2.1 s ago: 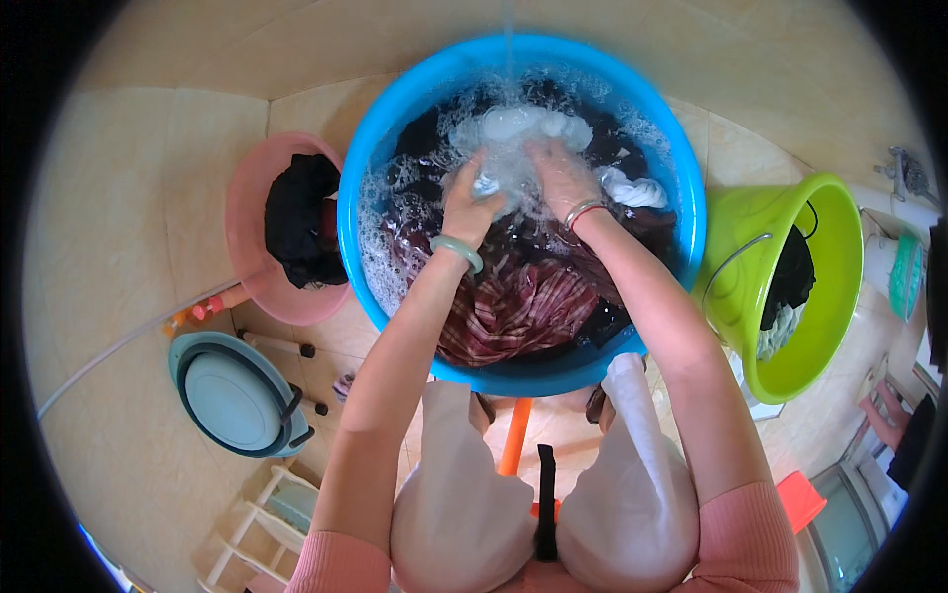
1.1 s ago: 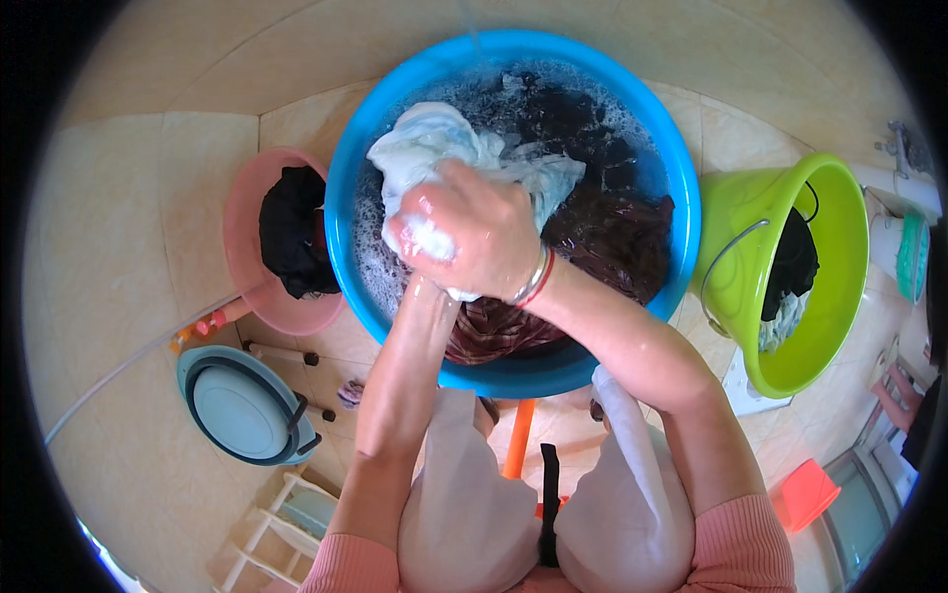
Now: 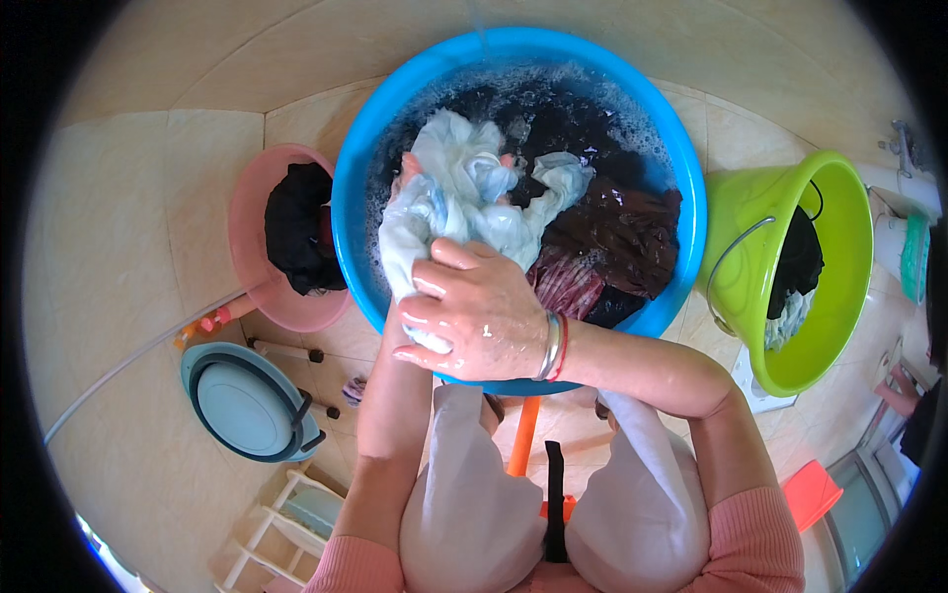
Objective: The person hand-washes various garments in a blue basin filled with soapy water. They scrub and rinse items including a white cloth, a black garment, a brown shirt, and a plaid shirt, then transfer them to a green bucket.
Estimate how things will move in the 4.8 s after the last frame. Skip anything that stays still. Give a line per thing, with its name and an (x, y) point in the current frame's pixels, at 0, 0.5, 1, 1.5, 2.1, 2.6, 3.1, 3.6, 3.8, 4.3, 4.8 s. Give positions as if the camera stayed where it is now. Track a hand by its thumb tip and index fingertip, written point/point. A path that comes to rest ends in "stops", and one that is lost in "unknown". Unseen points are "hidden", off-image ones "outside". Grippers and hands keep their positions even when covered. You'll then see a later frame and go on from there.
white cloth with pale blue print: (459, 200) (462, 187) (490, 193) (492, 183) (454, 183) (449, 185) (490, 175) (501, 166) (496, 167) (471, 232) (517, 239)
left hand: (411, 153)/(484, 152) (425, 171)/(454, 149) (429, 170)/(449, 161) (447, 170)/(451, 156) (390, 141)/(464, 128) (426, 165)/(456, 158) (415, 184)/(421, 168) (474, 191)/(452, 162) (444, 186)/(434, 167) (409, 210)/(466, 179) (479, 214)/(512, 190)
right hand: (410, 342)/(421, 315) (415, 271)/(439, 263) (510, 145)/(524, 140) (513, 161)/(520, 138) (408, 311)/(371, 275) (420, 229)/(433, 222) (532, 145)/(552, 104) (537, 150)/(547, 121) (523, 162)/(537, 124) (477, 318)/(485, 260) (555, 181)/(531, 147)

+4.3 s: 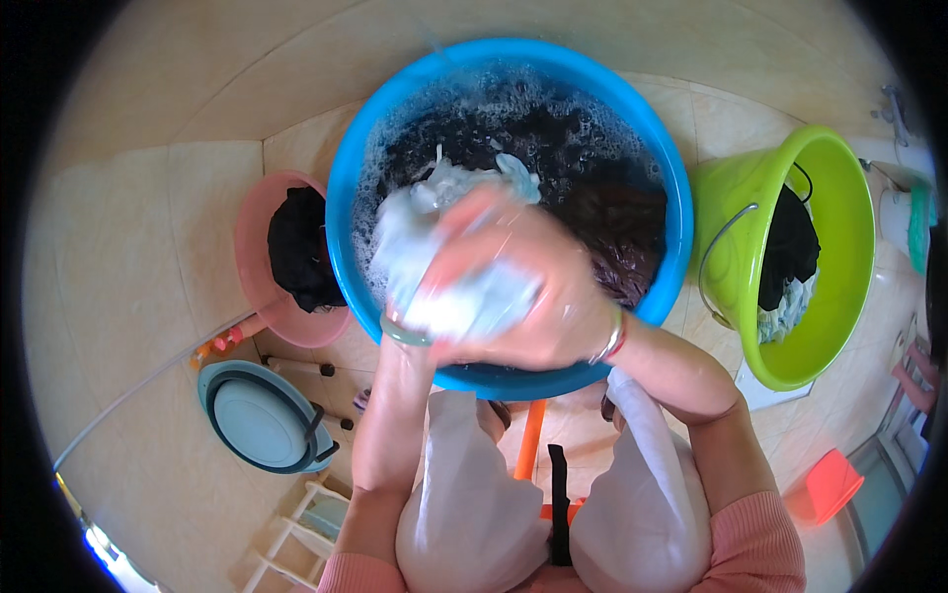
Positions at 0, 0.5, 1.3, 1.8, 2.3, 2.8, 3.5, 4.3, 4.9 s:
white cloth with pale blue print: (449, 245) (504, 247) (495, 262) (488, 228) (496, 271) (506, 316) (480, 252) (588, 252) (840, 227)
left hand: (397, 226)/(449, 193) (463, 225)/(496, 200) (436, 226)/(482, 206) (430, 226)/(447, 197) (525, 280)/(518, 257) (500, 381)/(535, 365) (441, 232)/(447, 212) (595, 227)/(554, 162) (892, 258)/(856, 198)
right hand: (448, 325)/(447, 272) (529, 189)/(509, 158) (484, 269)/(480, 215) (494, 221)/(521, 172) (517, 191)/(485, 191) (454, 228)/(445, 259) (526, 185)/(499, 205) (678, 243)/(625, 202) (802, 264)/(772, 193)

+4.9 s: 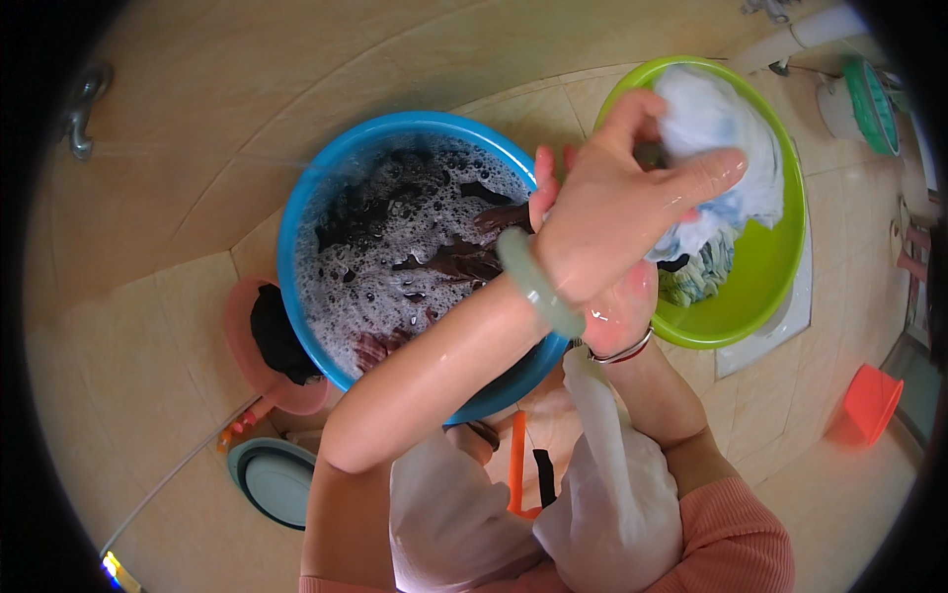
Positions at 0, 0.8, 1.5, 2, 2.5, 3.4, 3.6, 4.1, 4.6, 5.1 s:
white cloth with pale blue print: (715, 148) (673, 133) stops
black garment with white label: (393, 193) (393, 193) (393, 193) (393, 193) (393, 193) (397, 202) (397, 200) (381, 225) (350, 263) (352, 264)
brown shirt: (471, 255) (471, 255) (471, 255) (471, 255) (531, 233) (432, 289) stops
red plaid shirt: (385, 348) (385, 348) (385, 348) (385, 348) (441, 335) (389, 358) stops
left hand: (737, 154)/(683, 111) (203, 249)/(209, 208) (60, 281)/(90, 174) (411, 341)/(371, 294) (434, 319)/(427, 316) (359, 225)/(329, 218) (374, 228)/(355, 216) (328, 252)/(329, 233) (305, 252)/(344, 214) (333, 264)/(353, 234)
right hand: (663, 212)/(586, 161) (119, 169)/(132, 74) unknown

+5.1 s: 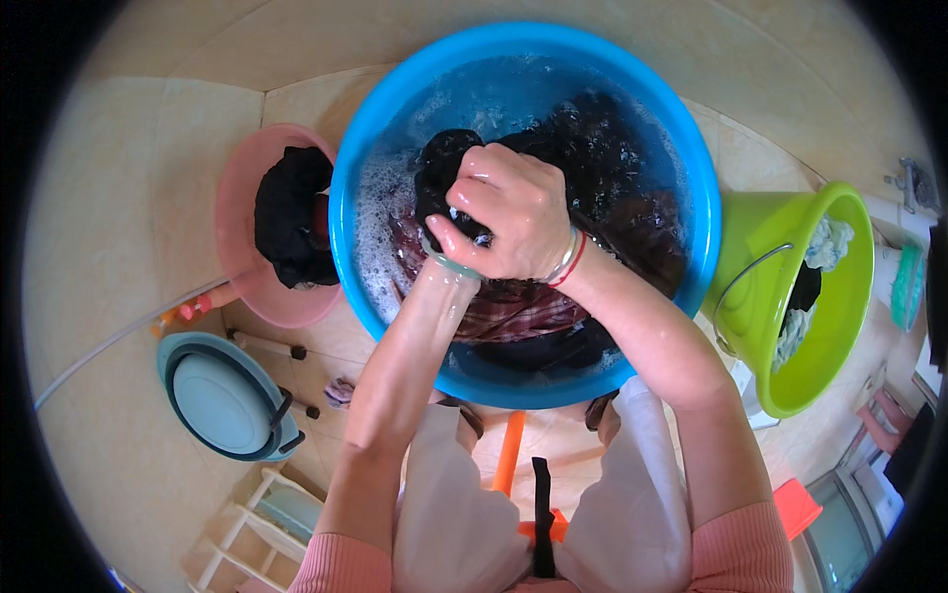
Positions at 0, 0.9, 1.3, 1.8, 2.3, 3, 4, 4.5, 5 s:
black garment with white label: (489, 170) (493, 146) (488, 172) (502, 169) (491, 161) (493, 152) (538, 195) (518, 261) (515, 237)
left hand: (444, 158)/(487, 138) (431, 138)/(476, 134) (453, 125)/(486, 105) (448, 158)/(483, 134) (415, 148)/(426, 138) (423, 127)/(491, 122) (456, 165)/(473, 152) (432, 209)/(434, 146) (326, 87)/(341, 51)
right hand: (443, 221)/(469, 208) (511, 161)/(518, 120) (439, 301)/(427, 287) (415, 243)/(439, 229) (543, 116)/(567, 81) (459, 209)/(456, 186) (600, 158)/(608, 137) (554, 172)/(535, 152) (619, 109)/(634, 74)

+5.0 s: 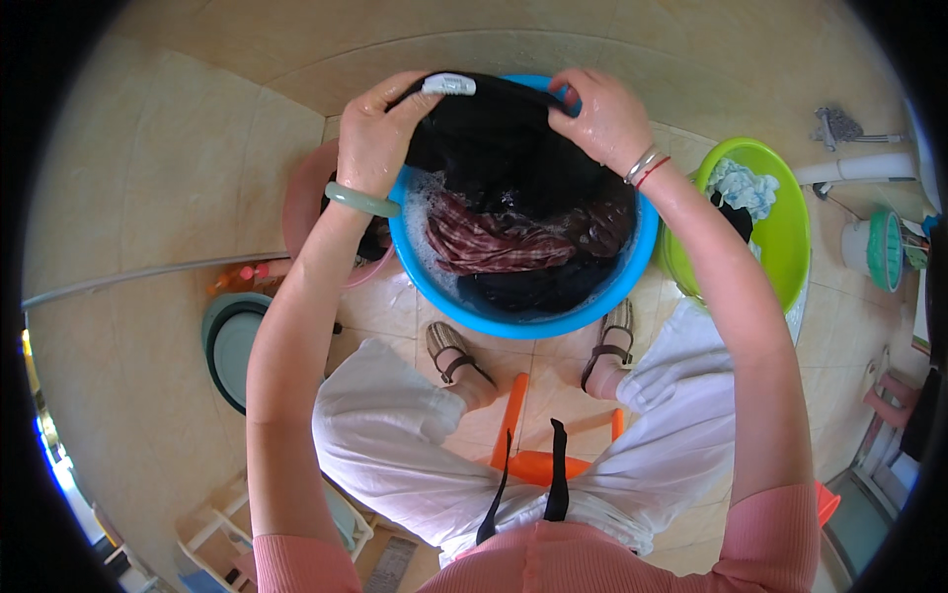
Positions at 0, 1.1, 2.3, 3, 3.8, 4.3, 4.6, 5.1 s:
black garment with white label: (496, 141) (480, 145) (521, 181) (479, 106) (518, 178) (539, 159) stops
red plaid shirt: (496, 242) (496, 242) (496, 242) (496, 242) (496, 242) (503, 211) (498, 202) (457, 211)
left hand: (436, 92)/(436, 83) (440, 133)/(467, 111) (504, 188)/(478, 177) (389, 40)/(423, 41) (504, 244)/(511, 205) (504, 223)/(510, 194) (516, 217)/(518, 188) (514, 213)/(518, 186)
right hand: (550, 110)/(560, 94) (559, 165)/(544, 173) (486, 234)/(482, 223) (543, 92)/(541, 69) (527, 186)/(517, 151) (533, 185)/(532, 158) (550, 185)/(535, 167) (553, 174)/(535, 151)

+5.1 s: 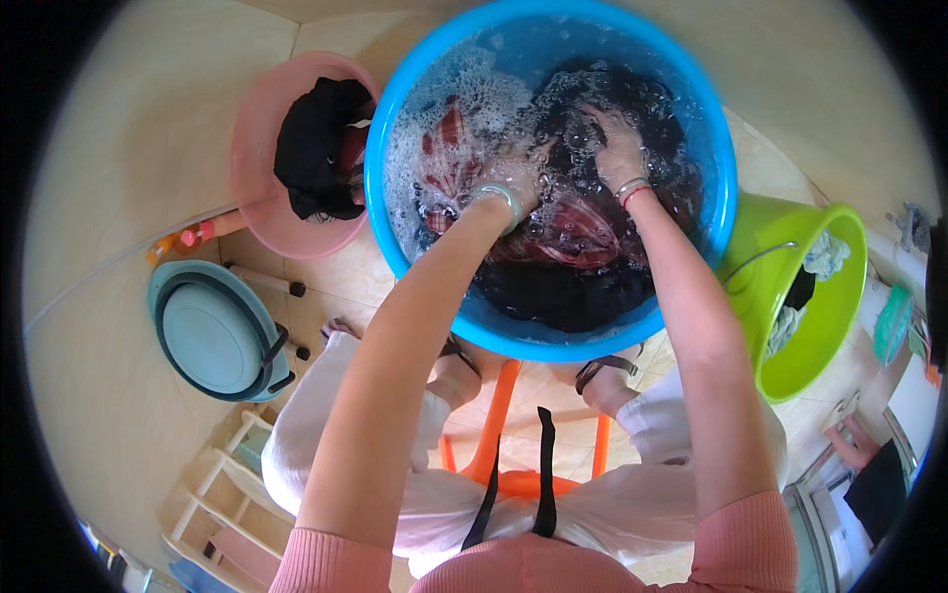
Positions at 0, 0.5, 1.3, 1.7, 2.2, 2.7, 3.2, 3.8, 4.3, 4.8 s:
black garment with white label: (585, 126) (693, 141) (590, 147) (599, 197) (608, 229) (575, 212) (639, 262) (574, 189) (583, 244) (609, 314)
left hand: (537, 180)/(547, 144) (503, 114)/(524, 141) (542, 174)/(585, 143) (551, 232)/(588, 186) (637, 337)/(553, 200) (580, 248)/(602, 222) (571, 312)/(657, 290) (598, 306)/(538, 235) (586, 240)/(603, 237) (572, 265)/(655, 289)
right hand: (598, 139)/(581, 106) (743, 102)/(740, 36) (675, 92)/(657, 71) (658, 199)/(586, 155) (579, 156)/(586, 124) (616, 158)/(608, 138) (712, 180)/(633, 119) (608, 139)/(603, 115) (652, 153)/(613, 121) (729, 191)/(680, 130)

